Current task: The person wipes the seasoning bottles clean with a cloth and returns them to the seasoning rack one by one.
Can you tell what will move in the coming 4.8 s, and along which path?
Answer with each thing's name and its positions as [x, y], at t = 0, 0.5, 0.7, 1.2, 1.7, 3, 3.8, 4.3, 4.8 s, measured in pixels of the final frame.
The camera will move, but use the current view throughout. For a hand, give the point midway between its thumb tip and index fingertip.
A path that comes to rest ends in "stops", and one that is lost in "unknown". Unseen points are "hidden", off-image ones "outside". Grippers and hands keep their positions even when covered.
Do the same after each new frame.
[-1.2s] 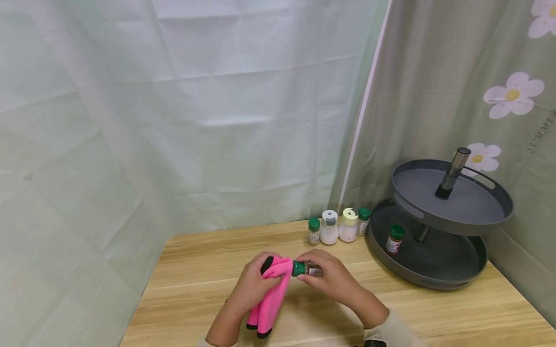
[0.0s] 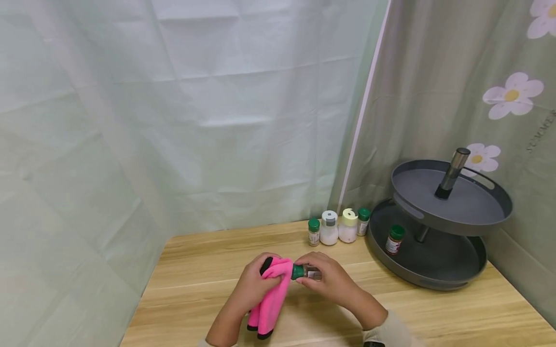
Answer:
pink cloth with black trim: [271, 296] [273, 299] [273, 300] [271, 294] [277, 291] [291, 293] [300, 303] [288, 288] [300, 301]
green-capped seasoning bottle: [307, 273] [310, 267] [309, 270] [308, 271] [310, 272] [315, 270] [324, 261] [312, 270] [321, 262]
left hand: [274, 268] [276, 274] [277, 275] [273, 266] [276, 264] [289, 271] [302, 286] [285, 266] [301, 283]
right hand: [286, 274] [290, 268] [288, 271] [288, 271] [295, 254] [303, 252] [316, 244] [298, 253] [311, 246]

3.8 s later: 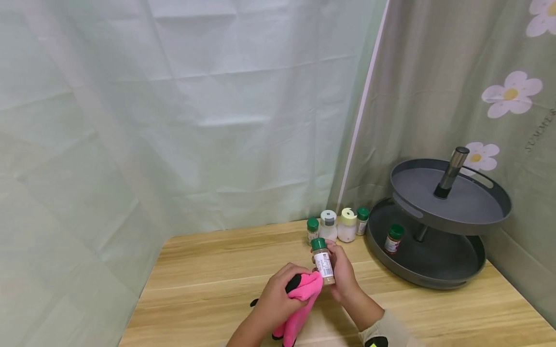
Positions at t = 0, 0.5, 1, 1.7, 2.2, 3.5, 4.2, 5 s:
pink cloth with black trim: [299, 304] [287, 289] [299, 301] [284, 287] [299, 301] [298, 302] [289, 292] [285, 289]
green-capped seasoning bottle: [323, 261] [311, 270] [320, 262] [307, 269] [318, 260] [319, 259] [311, 266] [307, 265]
left hand: [301, 286] [283, 267] [300, 283] [281, 264] [299, 282] [299, 282] [287, 271] [282, 266]
right hand: [315, 244] [297, 253] [310, 246] [296, 252] [307, 250] [309, 246] [299, 254] [295, 254]

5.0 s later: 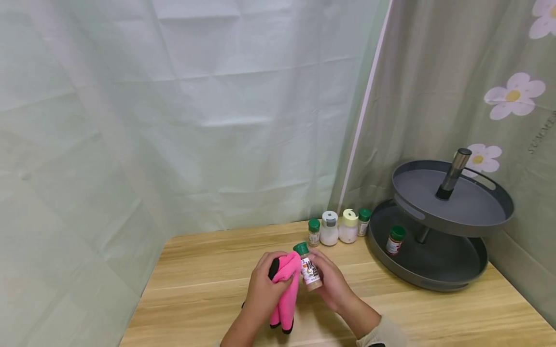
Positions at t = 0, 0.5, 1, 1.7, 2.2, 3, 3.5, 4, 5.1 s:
pink cloth with black trim: [287, 289] [293, 295] [296, 300] [292, 295] [297, 301] [293, 297] [296, 302] [284, 289] [303, 304]
green-capped seasoning bottle: [308, 266] [313, 263] [314, 264] [312, 267] [317, 262] [312, 266] [315, 263] [308, 271] [324, 251]
left hand: [283, 267] [293, 275] [296, 278] [291, 273] [297, 280] [292, 274] [297, 282] [282, 266] [303, 282]
right hand: [297, 254] [302, 252] [303, 252] [300, 253] [308, 248] [300, 251] [305, 251] [294, 257] [317, 239]

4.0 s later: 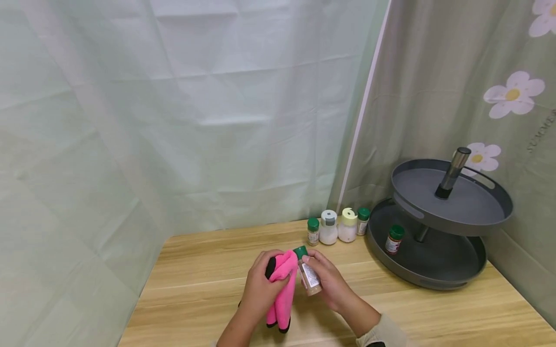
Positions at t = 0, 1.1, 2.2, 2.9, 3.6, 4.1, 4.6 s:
pink cloth with black trim: [283, 288] [302, 304] [289, 292] [292, 297] [288, 291] [293, 297] [289, 292]
green-capped seasoning bottle: [308, 271] [323, 251] [314, 251] [317, 247] [313, 251] [317, 246] [313, 251]
left hand: [281, 266] [302, 282] [277, 260] [284, 265] [276, 259] [285, 266] [277, 260]
right hand: [293, 256] [316, 239] [302, 250] [305, 246] [301, 250] [305, 245] [301, 250]

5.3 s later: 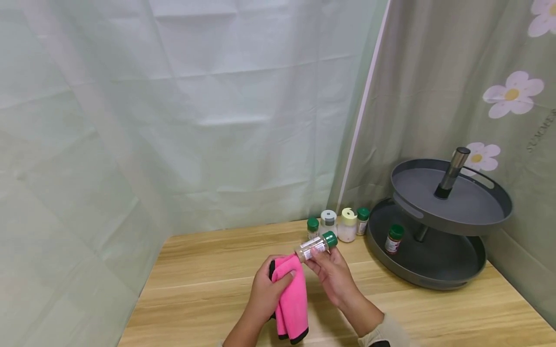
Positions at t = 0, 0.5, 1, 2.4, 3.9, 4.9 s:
pink cloth with black trim: [290, 297] [286, 290] [280, 287] [264, 293] stops
green-capped seasoning bottle: [316, 247] [312, 251] [318, 247] [416, 246] [404, 249] [391, 234]
green-capped seasoning bottle: [394, 239] [394, 239] [394, 239] [394, 239] [389, 232] [385, 220]
left hand: [283, 266] [274, 259] [269, 256] [251, 263] stops
right hand: [304, 246] [299, 250] [309, 243] [404, 241] [397, 250] [385, 232]

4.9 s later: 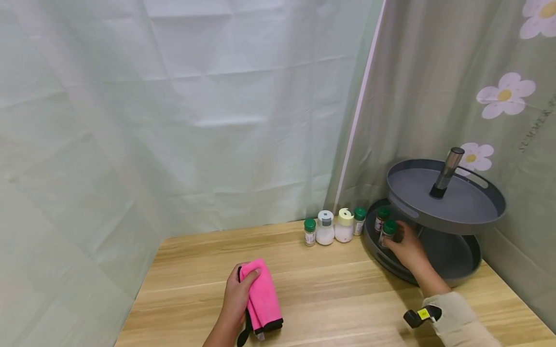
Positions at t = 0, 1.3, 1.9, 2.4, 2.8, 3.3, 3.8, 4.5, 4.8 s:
pink cloth with black trim: [261, 297] [262, 297] [262, 297] [265, 294] [265, 286] [273, 290] [273, 299] stops
green-capped seasoning bottle: [310, 231] [310, 231] [309, 232] [303, 230] [303, 247] [303, 258] [307, 263] [305, 271] [308, 266]
left hand: [248, 267] [248, 268] [248, 267] [251, 265] [253, 256] [271, 259] [278, 272] [275, 269] [276, 274]
right hand: [382, 232] [300, 224] [299, 227] [294, 222] [290, 233] [286, 255] [288, 265] [284, 274] [288, 268]

